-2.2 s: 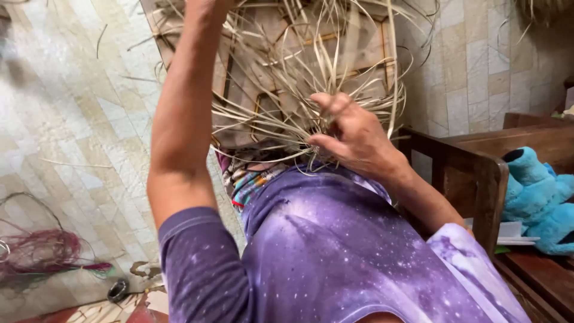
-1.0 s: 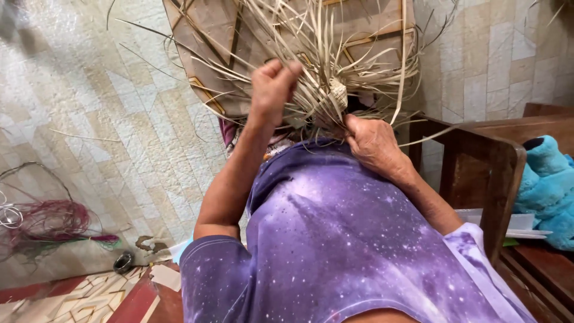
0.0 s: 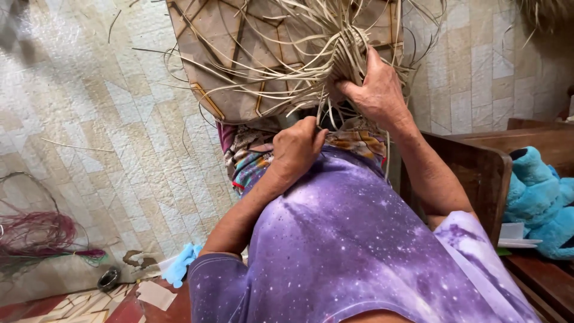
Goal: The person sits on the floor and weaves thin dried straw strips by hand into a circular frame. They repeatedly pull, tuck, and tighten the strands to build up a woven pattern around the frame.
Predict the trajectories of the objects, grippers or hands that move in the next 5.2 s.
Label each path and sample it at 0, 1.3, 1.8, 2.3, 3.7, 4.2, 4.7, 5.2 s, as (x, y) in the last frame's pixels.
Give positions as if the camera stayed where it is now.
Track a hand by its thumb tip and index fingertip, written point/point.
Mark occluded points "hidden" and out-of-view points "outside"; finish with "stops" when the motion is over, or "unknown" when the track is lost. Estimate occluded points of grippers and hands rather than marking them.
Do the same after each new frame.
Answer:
woven straw piece with loose strands: (350, 48) (321, 118) (340, 99) (320, 32) (327, 58) (331, 55) (337, 56) (336, 62)
left hand: (326, 131)/(312, 129) (314, 43)/(286, 28) outside unknown
right hand: (338, 83)/(355, 54) (335, 146)/(328, 115) (353, 126)/(345, 104) (329, 88)/(343, 40) (328, 87)/(338, 56) (320, 73)/(327, 72) (331, 84)/(328, 68) (337, 83)/(343, 58)

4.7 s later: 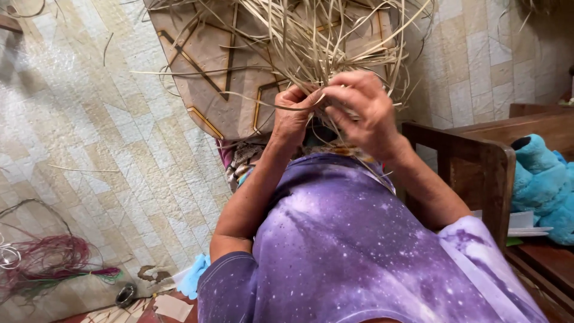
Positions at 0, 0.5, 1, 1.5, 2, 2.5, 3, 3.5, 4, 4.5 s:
woven straw piece with loose strands: (326, 79) (325, 90) (325, 86) (320, 89) (327, 85) (329, 85) (337, 82) (327, 77) (340, 82) (344, 85)
left hand: (325, 87)/(322, 88) (302, 119)/(302, 111) (311, 108)/(302, 116) (307, 103)/(302, 102) (317, 101)/(317, 97) (321, 100)/(319, 95) (322, 98)/(321, 94) (324, 96)/(327, 94) (330, 95)/(332, 92) (331, 96)/(333, 93)
right hand: (322, 110)/(318, 96) (329, 106)/(332, 82) (324, 104)/(328, 81) (322, 106)/(326, 86) (331, 99)/(337, 79) (336, 99)/(342, 78) (341, 96)/(349, 74) (327, 94)/(325, 87) (335, 112)/(331, 110) (363, 109)/(352, 103)

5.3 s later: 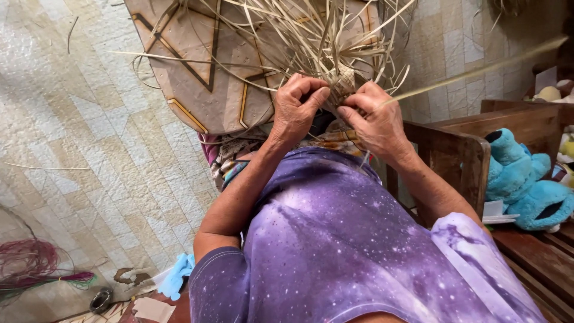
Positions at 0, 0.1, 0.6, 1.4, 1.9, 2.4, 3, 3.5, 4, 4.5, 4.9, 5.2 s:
woven straw piece with loose strands: (341, 79) (340, 78) (335, 71) (335, 75) (334, 80) (334, 82) (331, 77) (324, 74) (326, 78) (336, 88) (333, 88) (331, 85)
left hand: (327, 89)/(328, 86) (327, 90)/(327, 86) (331, 92)/(328, 91) (322, 85)/(323, 90) (331, 93)/(329, 98) (331, 94)/(329, 94) (327, 95)/(321, 107) (326, 97)/(326, 95) (326, 95)/(325, 100) (330, 100)/(328, 104) (334, 105)/(329, 106) (334, 106)/(325, 110)
right hand: (339, 106)/(343, 104) (341, 107)/(344, 105) (345, 95)/(329, 83) (329, 105)/(331, 102) (343, 114)/(346, 113) (339, 118)/(341, 115) (337, 99)/(337, 95) (325, 93)/(329, 89) (335, 103)/(342, 103) (362, 111)/(361, 100) (349, 124)/(351, 126) (345, 103)/(330, 99)

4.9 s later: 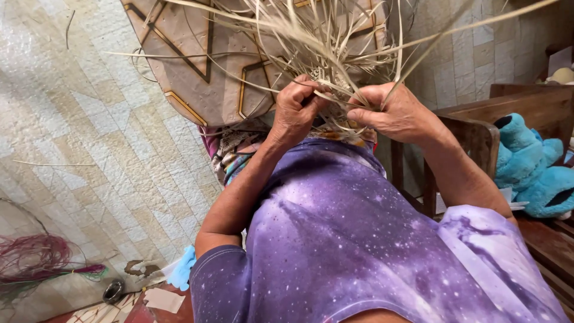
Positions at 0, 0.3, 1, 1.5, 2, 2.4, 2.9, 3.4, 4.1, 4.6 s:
left hand: (332, 94)/(327, 95) (332, 96)/(323, 100) (325, 89)/(324, 85) (325, 85)/(322, 88) (333, 87)/(326, 92) (333, 87)/(329, 87) (334, 88)/(320, 76) (293, 37)/(295, 34) (246, 80)/(220, 86) (309, 90)/(311, 81)
right hand: (348, 114)/(350, 116) (343, 92)/(327, 88) (328, 79)/(323, 70) (330, 90)/(346, 91) (426, 129)/(446, 88) (327, 139)/(347, 103) (324, 134)/(343, 117) (344, 126)/(350, 132) (332, 112)/(337, 117) (335, 112)/(340, 117)

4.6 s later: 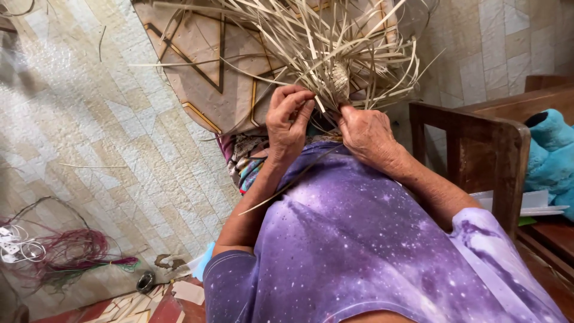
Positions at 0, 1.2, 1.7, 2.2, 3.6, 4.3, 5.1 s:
woven straw piece with loose strands: (337, 75) (337, 78) (326, 89) (333, 91) (324, 75) (319, 73) (316, 76)
left hand: (311, 99)/(313, 90) (316, 93)/(319, 93) (315, 101)/(311, 96) (326, 108)/(322, 103) (319, 91)/(312, 81) (322, 86)/(320, 86) (315, 91)/(309, 88)
right hand: (341, 118)/(347, 122) (332, 103)/(337, 125) (375, 111)/(372, 118) (366, 105)/(360, 102) (401, 14)/(390, 27) (324, 81)/(319, 83) (312, 91)/(312, 85)

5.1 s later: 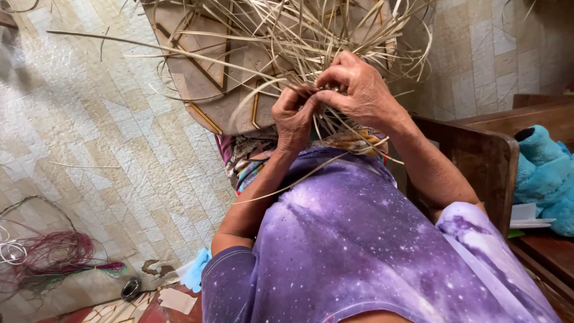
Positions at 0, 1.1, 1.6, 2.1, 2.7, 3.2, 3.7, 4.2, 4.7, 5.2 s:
woven straw piece with loose strands: (323, 79) (339, 77) (337, 81) (338, 80) (336, 81) (340, 80) (329, 69) (329, 67) (329, 73) (345, 79)
left hand: (321, 94)/(315, 91) (317, 88)/(310, 90) (315, 103)/(307, 104) (317, 102)/(313, 99) (323, 111)/(320, 107) (327, 105)/(328, 102) (331, 97)/(328, 95) (330, 98)/(331, 95) (326, 101)/(327, 96) (332, 95)/(333, 97)
right hand: (318, 93)/(318, 87) (338, 86)/(350, 86) (332, 91)/(346, 88) (336, 86)/(347, 81) (336, 88)/(352, 82) (350, 94)/(348, 91) (320, 91)/(320, 86) (320, 83)/(324, 80) (328, 102)/(330, 102) (368, 105)/(367, 95)

